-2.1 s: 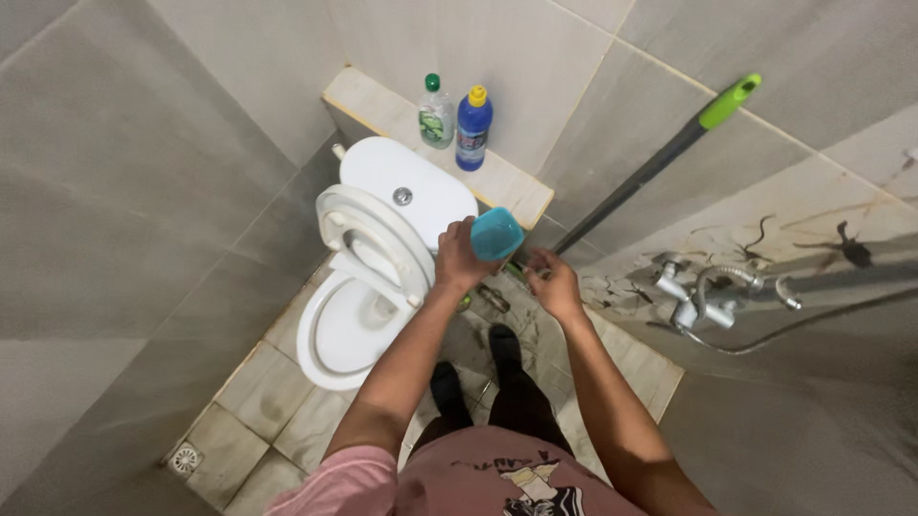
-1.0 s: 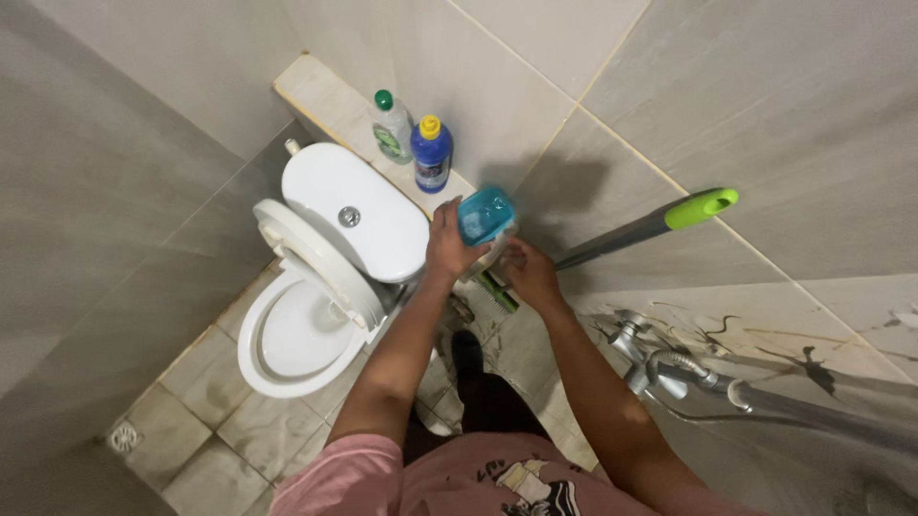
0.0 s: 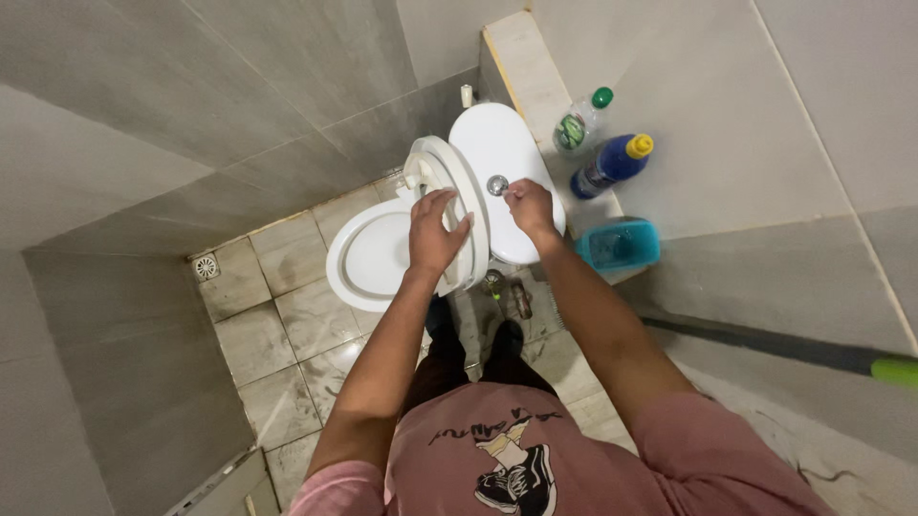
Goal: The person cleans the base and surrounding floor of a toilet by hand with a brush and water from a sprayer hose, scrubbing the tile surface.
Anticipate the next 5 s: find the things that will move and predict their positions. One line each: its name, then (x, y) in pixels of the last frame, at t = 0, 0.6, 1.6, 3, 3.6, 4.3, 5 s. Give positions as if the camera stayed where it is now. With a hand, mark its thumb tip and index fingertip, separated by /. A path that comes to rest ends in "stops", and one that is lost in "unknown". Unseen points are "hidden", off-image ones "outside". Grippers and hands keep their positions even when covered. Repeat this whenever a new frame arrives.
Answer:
left hand: (469, 219)/(454, 193) (467, 168)/(451, 140) (434, 191)/(420, 166) (265, 273)/(249, 245) (267, 273)/(257, 245) (297, 319)/(292, 292) (376, 351)/(378, 324)
right hand: (505, 193)/(509, 193) (503, 168)/(513, 165) (518, 169)/(524, 162) (363, 259)/(369, 245) (368, 267)/(371, 254) (396, 321)/(402, 308) (473, 358)/(482, 345)

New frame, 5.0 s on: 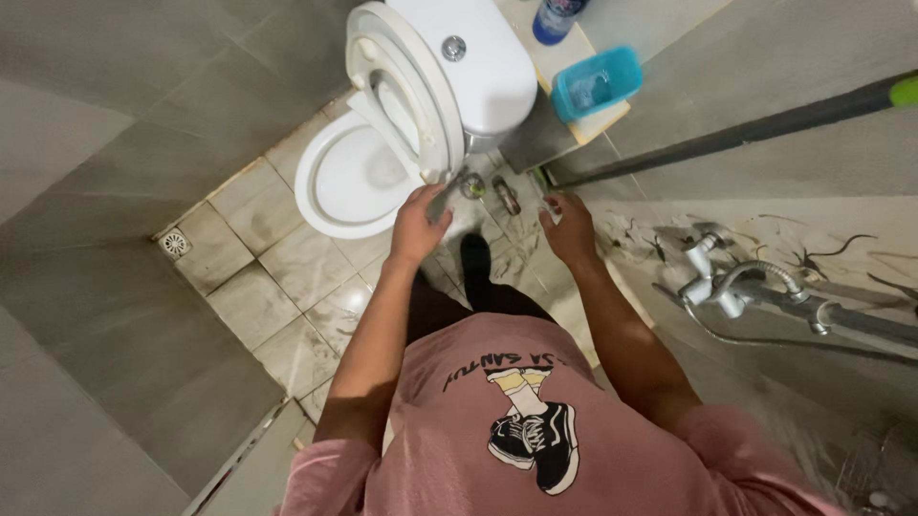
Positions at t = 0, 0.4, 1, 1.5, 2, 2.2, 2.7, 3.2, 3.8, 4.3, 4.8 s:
teal plastic water dipper: (597, 83) (597, 83) (597, 83) (597, 83) (597, 83) (597, 83) (597, 83) (597, 83) (558, 15) (547, 27) (554, 17)
wooden hand scrub brush: (506, 195) (506, 195) (506, 195) (506, 195) (575, 136) (572, 132) (576, 120) (582, 123) (590, 99) (587, 107) (575, 99)
left hand: (450, 214)/(443, 187) (479, 192)/(476, 169) (548, 141)/(550, 118) (570, 123)/(573, 104) (565, 140)/(574, 127) (558, 138)/(568, 127) (573, 105)/(582, 84) (554, 91)/(558, 65) (535, 70)/(523, 22) (544, 74)/(521, 17) (521, 71)/(507, 29)
right hand: (542, 212)/(547, 198) (556, 196)/(562, 183) (588, 161)/(594, 150) (582, 142)/(589, 135) (574, 145)/(586, 136) (574, 141)/(586, 130) (578, 124)/(588, 120) (579, 135)/(598, 117) (584, 122)/(601, 102) (585, 123)/(597, 103) (572, 119)/(592, 89)

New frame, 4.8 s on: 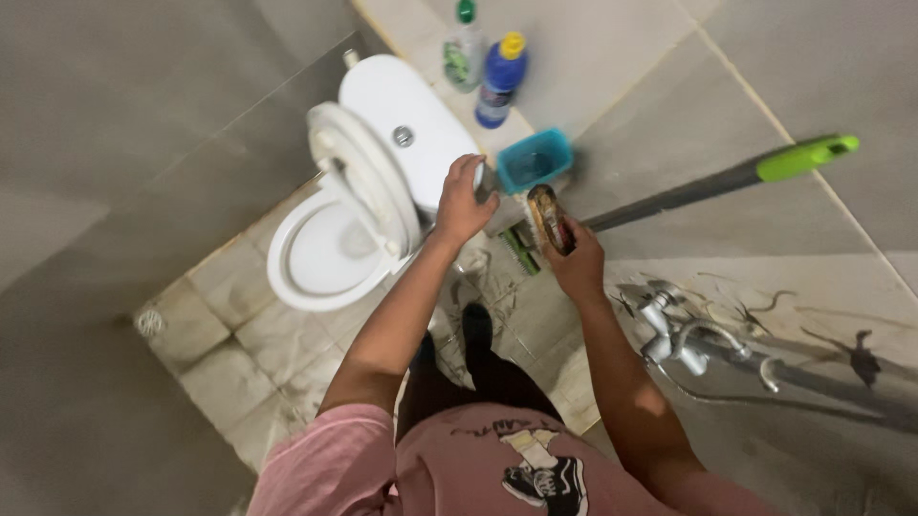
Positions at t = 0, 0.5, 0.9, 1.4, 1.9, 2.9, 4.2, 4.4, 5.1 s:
wooden hand scrub brush: (549, 219) (440, 196) (340, 177) (281, 132) (320, 129) (352, 58) (388, 53) (383, 60) (297, 37)
white bidet sprayer with hose: (351, 59) (351, 59) (351, 59) (351, 59) (351, 59) (351, 59) outside outside outside
left hand: (494, 196)/(481, 155) (395, 208)/(387, 184) (332, 189)/(316, 172) (293, 132)/(278, 140) (325, 129)/(315, 123) (358, 73)/(352, 57) (388, 73)/(388, 58) (383, 75)/(384, 57) (297, 41)/(295, 27)
right hand: (545, 245)/(566, 216) (437, 223)/(456, 192) (339, 202)/(352, 174) (294, 159)/(294, 132) (331, 162)/(338, 123) (402, 32)/(423, 20) (450, 28)/(460, 21) (432, 20)/(443, 21) (330, 6)/outside

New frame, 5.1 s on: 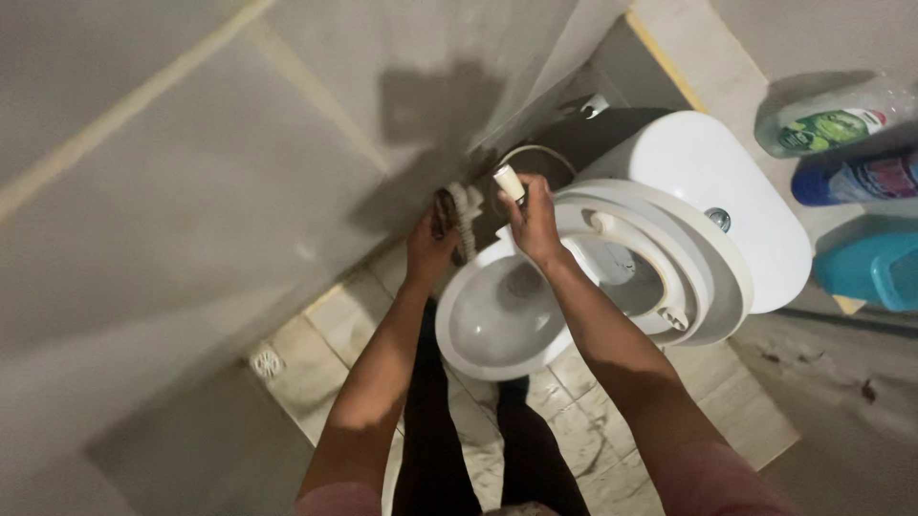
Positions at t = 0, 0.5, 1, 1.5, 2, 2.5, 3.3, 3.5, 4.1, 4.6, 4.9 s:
wooden hand scrub brush: (453, 221) (363, 263) (279, 321) (194, 352) (136, 346) (136, 337) (144, 368) (144, 394) (127, 419) (126, 413) (140, 397)
white bidet sprayer with hose: (511, 185) (370, 276) (244, 366) (100, 401) (8, 411) outside outside outside outside (14, 488) (16, 500)
left hand: (458, 229)/(448, 209) (357, 267)/(341, 243) (274, 322)/(260, 303) (182, 356)/(168, 338) (140, 343)/(122, 334) (132, 337)/(120, 325) (139, 367)/(125, 361) (142, 391)/(133, 384) (138, 420)/(113, 417) (144, 417)/(102, 414) (152, 411)/(122, 393)
right hand: (502, 192)/(516, 177) (399, 257)/(398, 233) (299, 328)/(294, 298) (187, 355)/(185, 330) (103, 363)/(134, 341) (67, 356)/(100, 338) (89, 395)/(111, 373) (89, 429)/(110, 405) (89, 440)/(110, 417) (110, 419)/(135, 397) (122, 431)/(144, 409)

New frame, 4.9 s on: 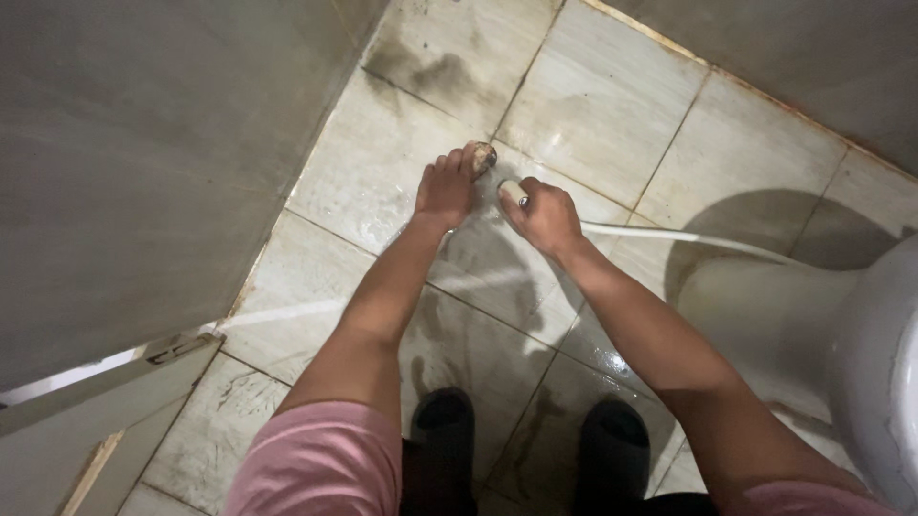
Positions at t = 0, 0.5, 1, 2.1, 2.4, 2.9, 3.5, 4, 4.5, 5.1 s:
wooden hand scrub brush: (478, 162) (598, 146) (674, 142) (595, 114) (741, 123) (797, 87) (903, 116) outside outside (731, 183)
white bidet sprayer with hose: (512, 193) (548, 194) (556, 197) (578, 164) (575, 163) (600, 193) (601, 186) (621, 166) (652, 162) (616, 188)
left hand: (469, 185)/(469, 141) (480, 175)/(472, 130) (498, 181)/(499, 136) (472, 141)/(455, 100) (526, 160)/(527, 118) (533, 134)/(526, 89) (544, 158)/(557, 115) (549, 118)/(547, 67) (556, 153)/(565, 109) (555, 142)/(544, 118)
right hand: (501, 194)/(519, 192) (536, 192)/(555, 193) (543, 194)/(560, 194) (565, 164)/(579, 170) (563, 166)/(579, 165) (588, 191)/(603, 192) (590, 182)/(606, 184) (609, 160)/(622, 166) (641, 158)/(654, 166) (598, 190)/(618, 188)

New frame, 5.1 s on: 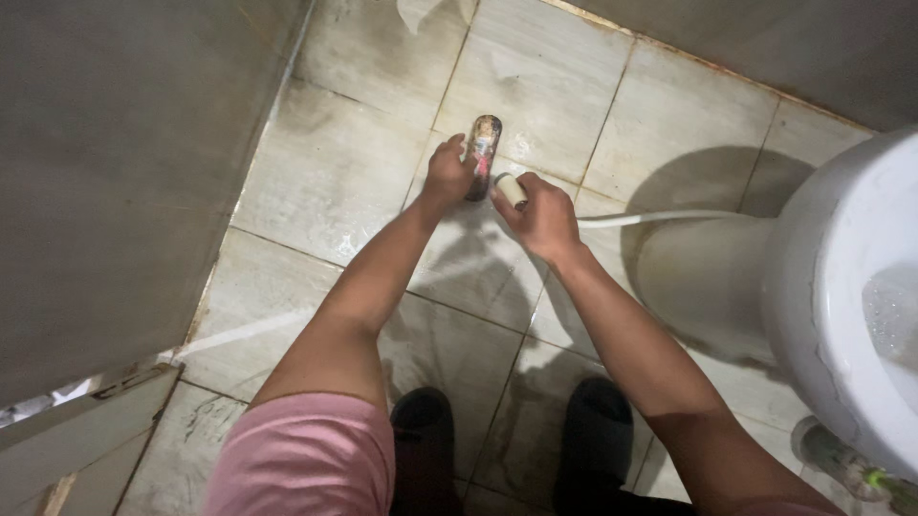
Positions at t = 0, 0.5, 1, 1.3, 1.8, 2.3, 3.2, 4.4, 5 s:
wooden hand scrub brush: (482, 155) (414, 178) (414, 178) (414, 178) (414, 178) (414, 178) (414, 178) (631, 136) (641, 291)
white bidet sprayer with hose: (511, 191) (455, 197) (445, 183) (469, 153) (497, 138) (503, 166) (446, 155) (547, 147) (531, 267)
left hand: (473, 157)/(460, 135) (428, 153)/(439, 150) (429, 146)/(425, 174) (449, 153)/(464, 155) (515, 173)/(517, 150) (524, 170)/(523, 167) (466, 165)/(464, 161) (555, 183)/(552, 168) (510, 275)/(544, 255)
right hand: (492, 194)/(515, 191) (440, 203)/(458, 201) (430, 190)/(451, 185) (448, 159)/(471, 156) (480, 138)/(501, 137) (472, 105)/(477, 127) (459, 126)/(453, 127) (582, 165)/(612, 135) (567, 281)/(597, 247)

